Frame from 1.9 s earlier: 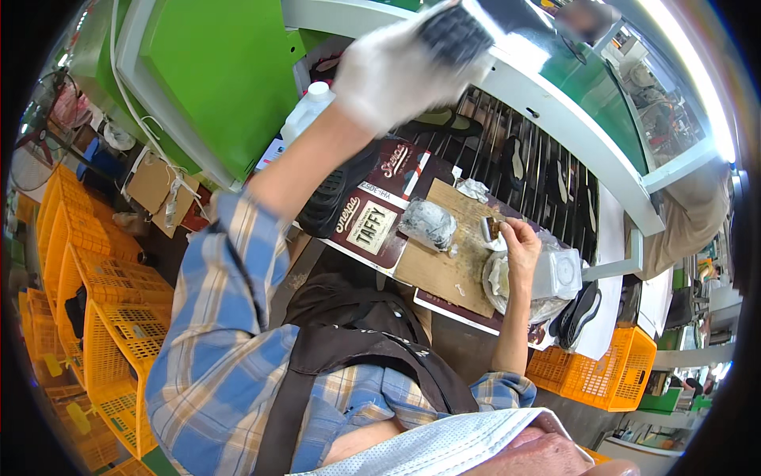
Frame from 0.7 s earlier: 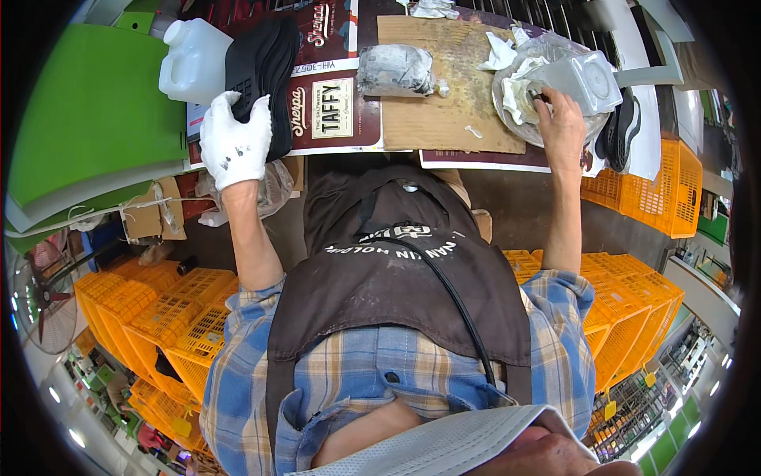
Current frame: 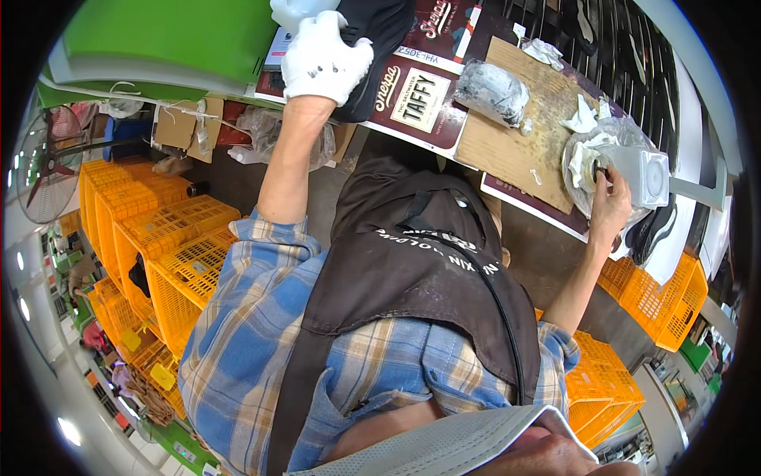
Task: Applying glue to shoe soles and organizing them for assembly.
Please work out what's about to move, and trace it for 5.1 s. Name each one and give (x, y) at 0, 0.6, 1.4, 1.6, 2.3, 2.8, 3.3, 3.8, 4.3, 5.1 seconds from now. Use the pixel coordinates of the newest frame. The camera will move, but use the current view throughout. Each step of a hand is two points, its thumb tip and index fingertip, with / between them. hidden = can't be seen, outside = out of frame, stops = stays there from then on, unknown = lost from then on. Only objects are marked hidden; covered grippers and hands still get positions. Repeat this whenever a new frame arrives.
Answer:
small glue brush: (601, 171) (603, 176) (511, 104) (526, 108) (523, 94) (527, 76) (504, 85) (481, 99) (465, 125) (498, 112)
black shoe sole: (363, 26) (492, 95) (495, 122) (494, 120) (484, 122) (481, 124) (476, 125) (471, 132) (458, 140) (465, 130)
left hand: (364, 42)/(339, 22) (469, 145)/(443, 87) (478, 178)/(487, 164) (476, 177)/(486, 162) (457, 180)/(469, 170) (448, 180)/(462, 169) (445, 181)/(462, 161) (448, 177)/(468, 158) (454, 187)/(469, 149) (467, 185)/(482, 152)
right hand: (601, 173)/(608, 166) (604, 185)/(612, 178) (520, 113)/(523, 97) (542, 110)/(545, 101) (549, 84)/(548, 76) (548, 65)/(546, 59) (527, 63)/(522, 54) (502, 79)/(494, 68) (489, 86)/(479, 76) (513, 127)/(509, 109)

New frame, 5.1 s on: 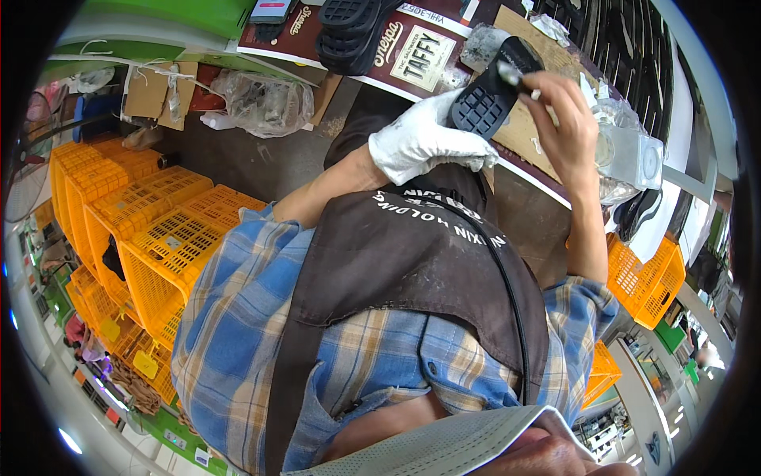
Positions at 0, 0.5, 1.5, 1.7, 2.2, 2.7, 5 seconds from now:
small glue brush: (515, 77) (498, 172) (506, 128) (487, 157) (557, 90) (559, 79) (608, 109)
black shoe sole: (496, 88) (506, 93) (517, 99) (518, 98) (511, 95) (502, 95) hidden
left hand: (483, 147)/(495, 115) (439, 64)/(507, 84) (444, 69)/(518, 115) (441, 72)/(515, 120) (468, 107)/(501, 121) (453, 109)/(482, 113) unknown
right hand: (528, 94)/(529, 76) (522, 171)/(529, 153) (504, 157)/(513, 146) (495, 169)/(502, 157) (558, 91)/(564, 82) (563, 76)/(567, 70) (622, 121)/(629, 113)

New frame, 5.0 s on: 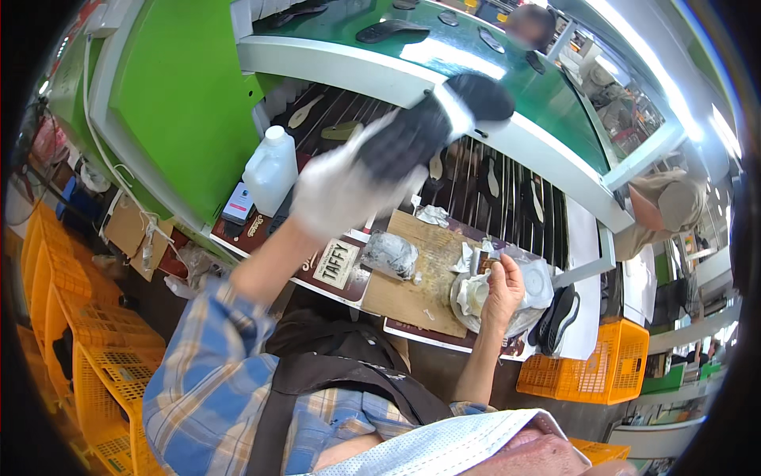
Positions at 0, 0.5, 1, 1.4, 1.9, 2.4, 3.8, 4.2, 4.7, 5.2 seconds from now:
small glue brush: (482, 261) (514, 334) (500, 352) (501, 362) (483, 352) (476, 336) (463, 309) (462, 286) (453, 284) (450, 283)
left hand: (400, 177)/(409, 142) (389, 348)/(390, 347) (387, 327)/(392, 324) (447, 390)/(464, 382) (289, 314)/(282, 309) (284, 292)/(275, 294) (241, 251)/(225, 250) (261, 232)/(233, 212) (259, 232)/(239, 215) (259, 230)/(234, 211)
right hand: (495, 264)/(501, 254) (526, 340)/(532, 331) (512, 361)/(518, 351) (512, 369)/(518, 360) (494, 356)/(500, 348) (488, 337)/(493, 327) (474, 312)/(477, 303) (473, 290)/(477, 281) (467, 284)/(471, 275) (465, 287)/(469, 277)

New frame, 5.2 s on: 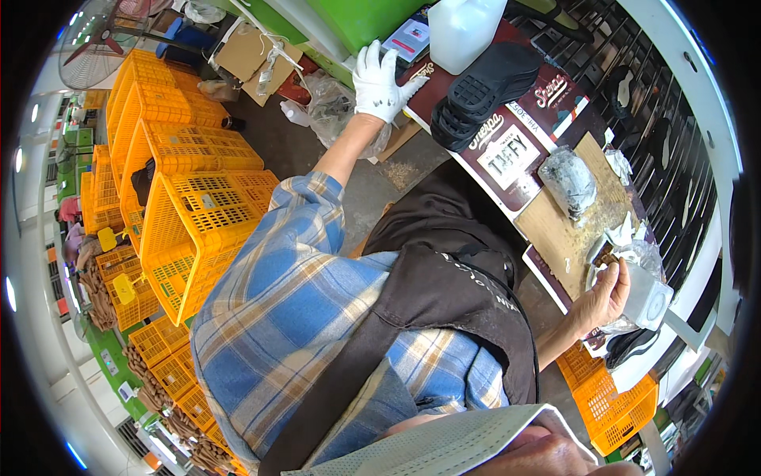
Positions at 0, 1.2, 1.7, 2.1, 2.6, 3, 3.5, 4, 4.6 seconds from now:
small glue brush: (603, 251) (594, 251) (595, 245) (595, 242) (620, 259) (619, 280) (618, 288) (617, 275) (620, 276)
black shoe sole: (492, 76) (492, 76) (492, 76) (497, 73) (501, 76) (503, 72) stops
left hand: (422, 80)/(395, 50) (436, 71)/(413, 27) (449, 90)/(436, 65) (498, 126)/(480, 82) (503, 123)/(486, 94) (506, 109)/(484, 92) (505, 110)/(488, 92) (506, 114)/(489, 95) (506, 118)/(490, 97)
right hand: (613, 268)/(621, 259) (607, 264)/(614, 256) (606, 258)/(613, 249) (607, 254)/(613, 246) (628, 269)/(635, 259) (624, 285)/(632, 278) (624, 291)/(631, 284) (623, 276)/(632, 266) (621, 280)/(629, 268)

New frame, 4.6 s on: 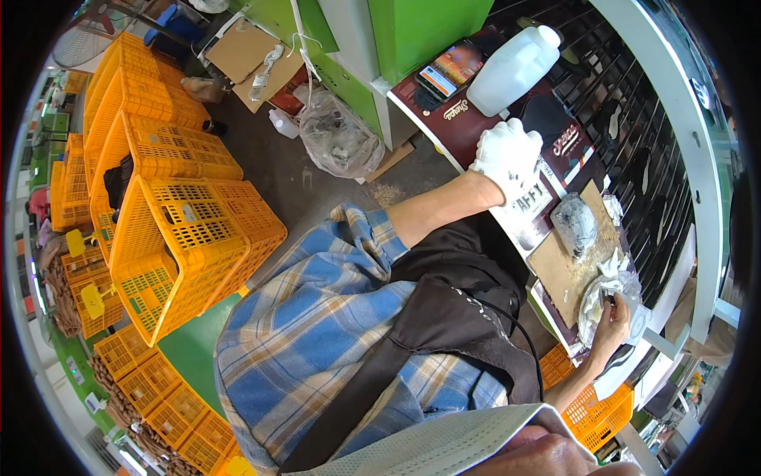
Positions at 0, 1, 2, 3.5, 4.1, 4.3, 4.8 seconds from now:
small glue brush: (609, 302) (610, 275) (604, 305) (584, 241) (600, 223) (590, 220) (577, 224)
black shoe sole: (541, 121) (539, 122) (586, 177) (563, 244) (559, 242) (556, 243) (553, 247)
left hand: (533, 166)/(521, 145) (536, 171)/(522, 149) (559, 213)/(571, 179) (530, 281)/(531, 273) (518, 275)/(520, 266) (518, 272)/(521, 261) (521, 272)/(526, 260)
right hand: (609, 306)/(617, 295) (613, 284)/(618, 277) (603, 307)/(608, 305) (604, 247)/(609, 240) (612, 225)/(614, 220) (610, 219)/(610, 211) (601, 213)/(599, 204)

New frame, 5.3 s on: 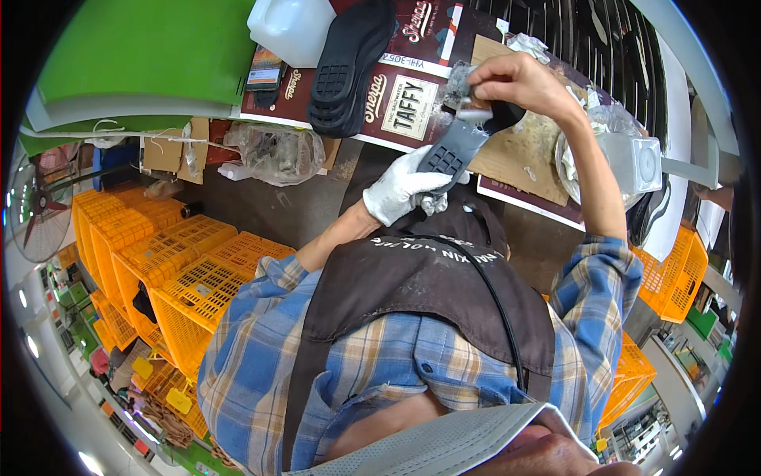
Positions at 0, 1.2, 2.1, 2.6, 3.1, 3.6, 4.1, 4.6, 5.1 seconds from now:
small glue brush: (476, 109) (463, 109) (484, 136) (485, 190) (469, 141) (471, 159) (519, 88) (525, 65) (525, 50)
black shoe sole: (467, 137) (465, 125) (486, 111) (489, 110) (494, 104) (496, 107) (493, 109) (478, 115) (460, 119)
left hand: (446, 176)/(459, 162) (456, 158)/(468, 132) (427, 106)/(468, 122) (419, 106)/(487, 119) (420, 108)/(485, 121) (424, 107)/(491, 131) (452, 134)/(479, 128) (425, 139)/(451, 124) (394, 144)/(423, 124)
right hand: (490, 76)/(482, 69) (477, 80)/(469, 69) (503, 160)/(505, 146) (490, 186)/(490, 175) (477, 160)/(476, 149) (486, 178)/(485, 166) (544, 80)/(544, 71) (538, 58)/(538, 52) (530, 48)/(531, 43)

